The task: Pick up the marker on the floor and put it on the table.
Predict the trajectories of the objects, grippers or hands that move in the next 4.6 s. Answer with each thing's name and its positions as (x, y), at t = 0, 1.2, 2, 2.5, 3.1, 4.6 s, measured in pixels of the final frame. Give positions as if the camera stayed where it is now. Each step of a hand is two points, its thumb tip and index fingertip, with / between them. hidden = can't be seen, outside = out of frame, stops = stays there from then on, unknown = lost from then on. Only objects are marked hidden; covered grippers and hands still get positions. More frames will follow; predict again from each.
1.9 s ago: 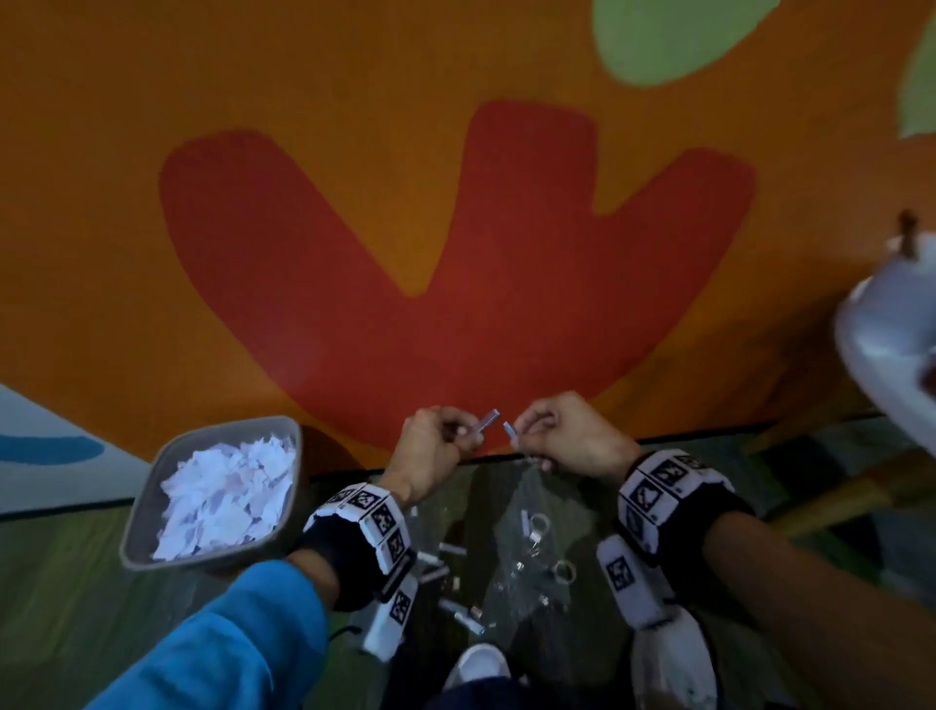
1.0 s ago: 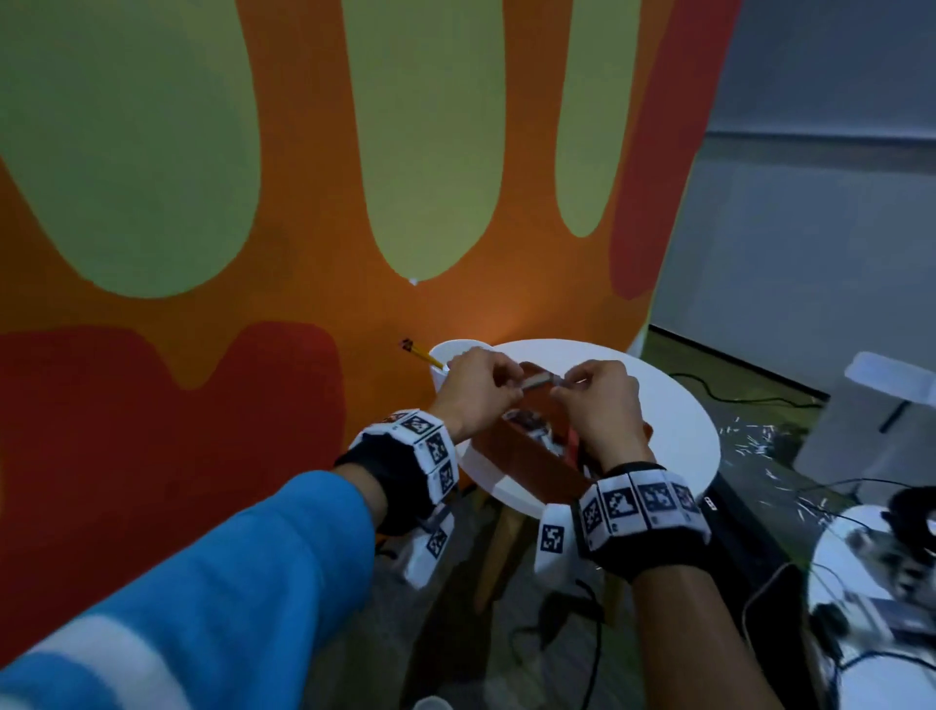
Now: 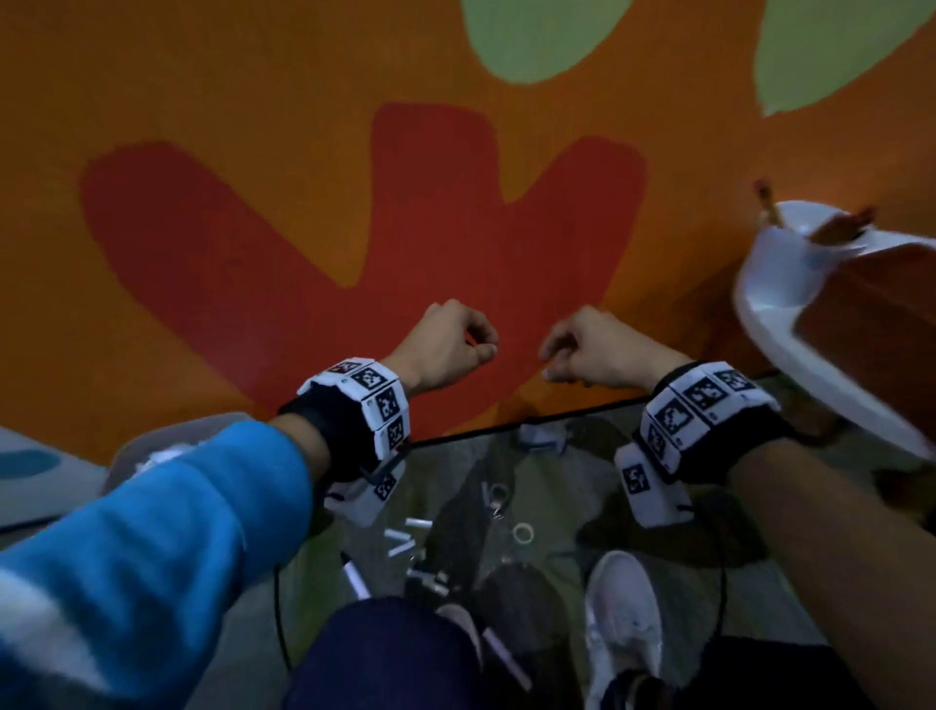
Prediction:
silver staple strip: (396, 534) (389, 518) (520, 248) (907, 227) hidden hidden
silver staple strip: (418, 523) (418, 506) (577, 256) outside hidden hidden
left hand: (494, 346)/(493, 348) (379, 518)/(386, 508) (509, 263)/(509, 256) (891, 234)/(884, 232) (881, 240)/(882, 231) (395, 554)/(399, 542)
right hand: (541, 376)/(543, 364) (434, 511)/(432, 513) (588, 264)/(598, 272) outside outside (421, 572)/(422, 566)

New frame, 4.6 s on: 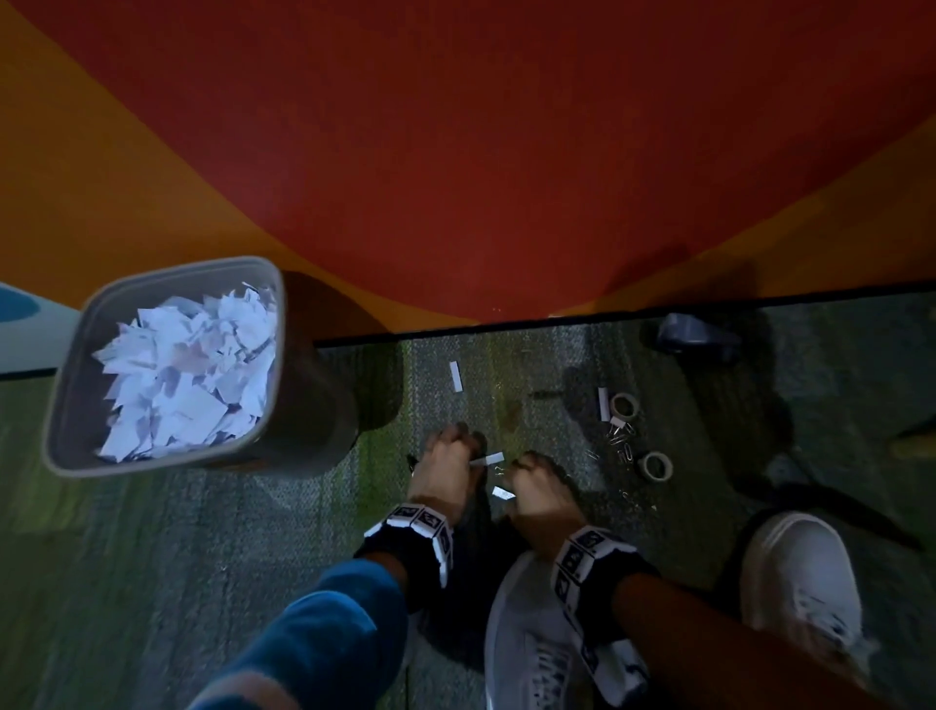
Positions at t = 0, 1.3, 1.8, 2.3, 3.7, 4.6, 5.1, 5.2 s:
silver staple strip: hidden hidden hidden hidden (522, 498) (657, 290) hidden hidden

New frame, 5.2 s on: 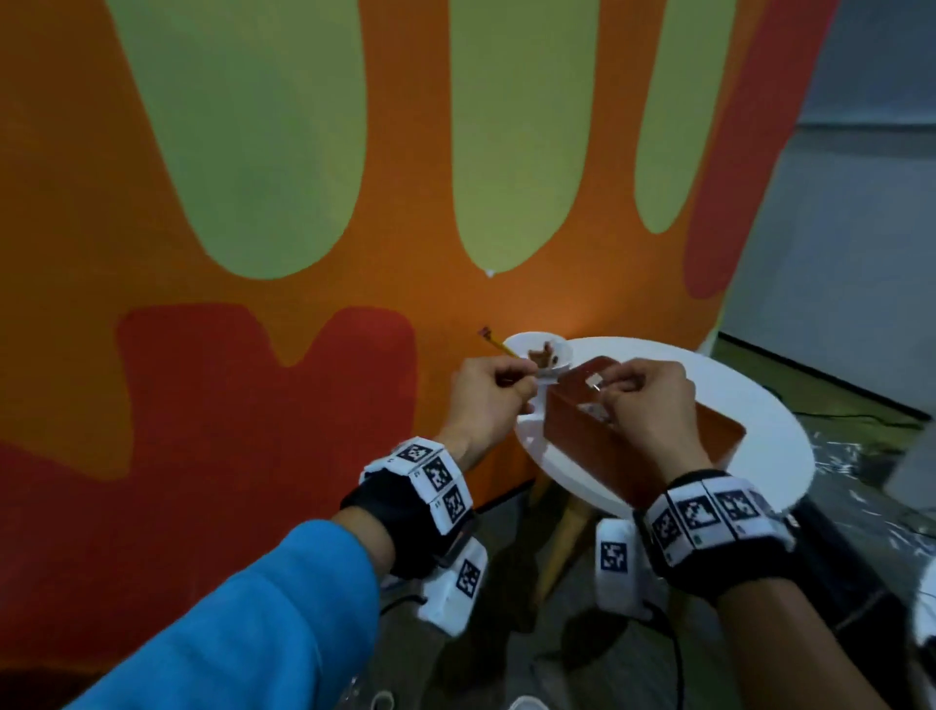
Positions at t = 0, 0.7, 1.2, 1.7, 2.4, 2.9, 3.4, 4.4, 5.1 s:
silver staple strip: outside outside outside outside (204, 688) (308, 491) (580, 392) hidden hidden
small pale binder clip: outside outside outside outside (249, 700) (335, 491) hidden hidden hidden
left hand: (531, 380)/(536, 370) (440, 417)/(441, 419) (183, 656)/(184, 660) outside outside (303, 509)/(297, 505) (571, 409)/(567, 400) (315, 612)/(316, 621) outside
right hand: (612, 396)/(598, 385) (464, 416)/(462, 409) (257, 668)/(258, 667) outside (266, 703)/outside (343, 494)/(340, 489) (627, 403)/(628, 396) (382, 649)/(387, 648) outside/(387, 699)

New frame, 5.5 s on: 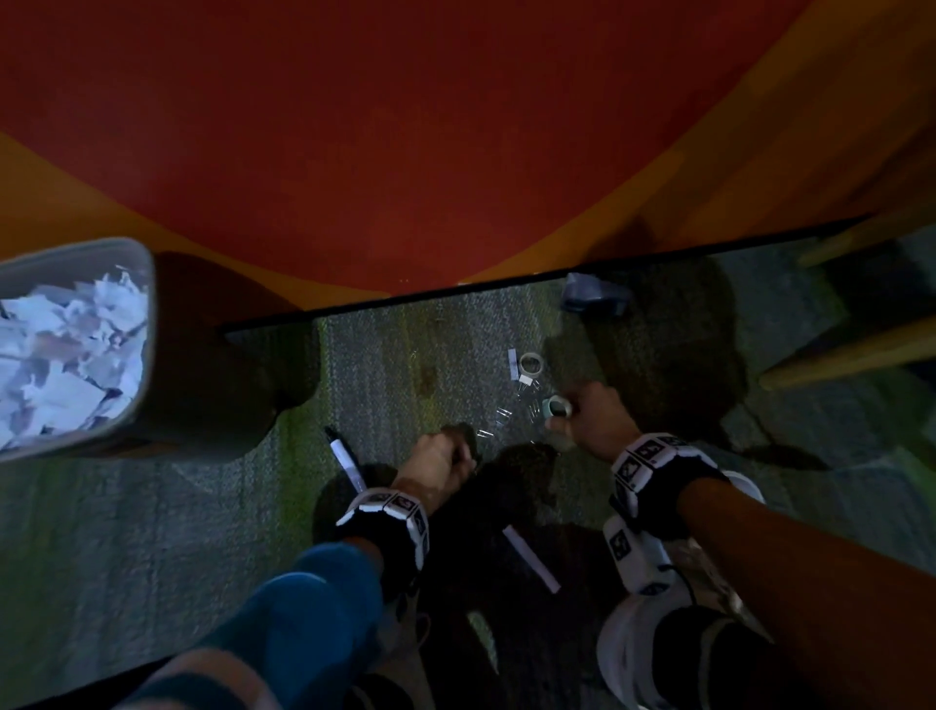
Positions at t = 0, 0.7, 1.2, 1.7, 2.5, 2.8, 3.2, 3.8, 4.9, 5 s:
small green tape roll: (557, 408) outside hidden hidden hidden hidden hidden hidden hidden hidden
white marker with black tip: (531, 558) (531, 558) (531, 558) (531, 558) (531, 558) (532, 560) (535, 534) (521, 515) (507, 507) (506, 508)
left hand: (471, 465)/(469, 467) outside unknown
right hand: (547, 425)/(557, 415) outside unknown

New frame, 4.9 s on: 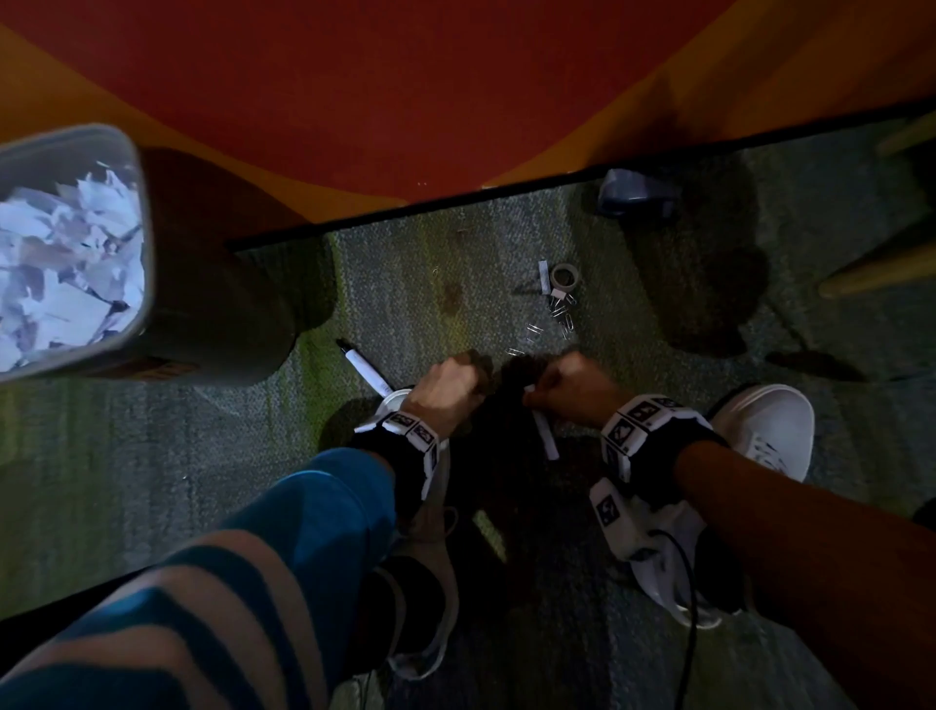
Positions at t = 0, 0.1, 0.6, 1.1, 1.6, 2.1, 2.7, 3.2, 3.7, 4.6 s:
white marker with black tip: (541, 425) (540, 426) (540, 420) (672, 233) hidden hidden hidden hidden hidden hidden
silver staple strip: (544, 277) (544, 277) (544, 277) (544, 277) (544, 277) (544, 277) (544, 277) (544, 277) (544, 277) outside
small pale tape roll: (565, 277) (565, 277) (565, 277) (565, 277) (565, 277) (565, 277) (565, 277) (565, 277) (565, 277) (802, 22)
left hand: (481, 395)/(485, 386) (480, 394)/(480, 388) (476, 389)/(474, 395) (507, 179)/(533, 186) unknown
right hand: (524, 401)/(540, 401) (524, 402)/(540, 405) (522, 397)/(542, 400) (639, 234)/(660, 257) unknown

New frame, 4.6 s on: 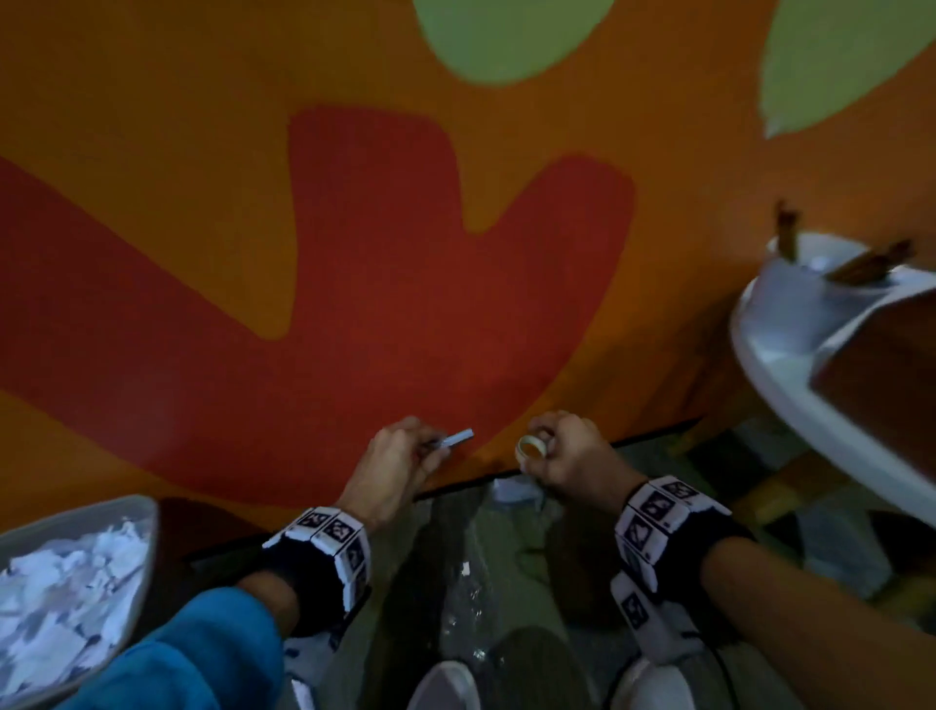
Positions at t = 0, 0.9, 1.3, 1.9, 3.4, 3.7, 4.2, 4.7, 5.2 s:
small pale tape roll: (531, 448) outside hidden hidden hidden hidden hidden hidden hidden
metal paper clip: hidden hidden hidden hidden (467, 491) (683, 374) hidden hidden hidden
left hand: (446, 449)/(448, 442) outside (815, 350)/(795, 350) (413, 571)/(423, 578) (459, 491)/(463, 500) (677, 370)/(678, 372) outside (679, 353)/(676, 349) (395, 577)/(406, 581)
right hand: (524, 460)/(528, 441) outside (840, 357)/(835, 325) (491, 602)/(488, 601) (540, 500)/(533, 516) (736, 383)/(729, 384) outside (761, 385)/(753, 380) (509, 600)/(510, 601)

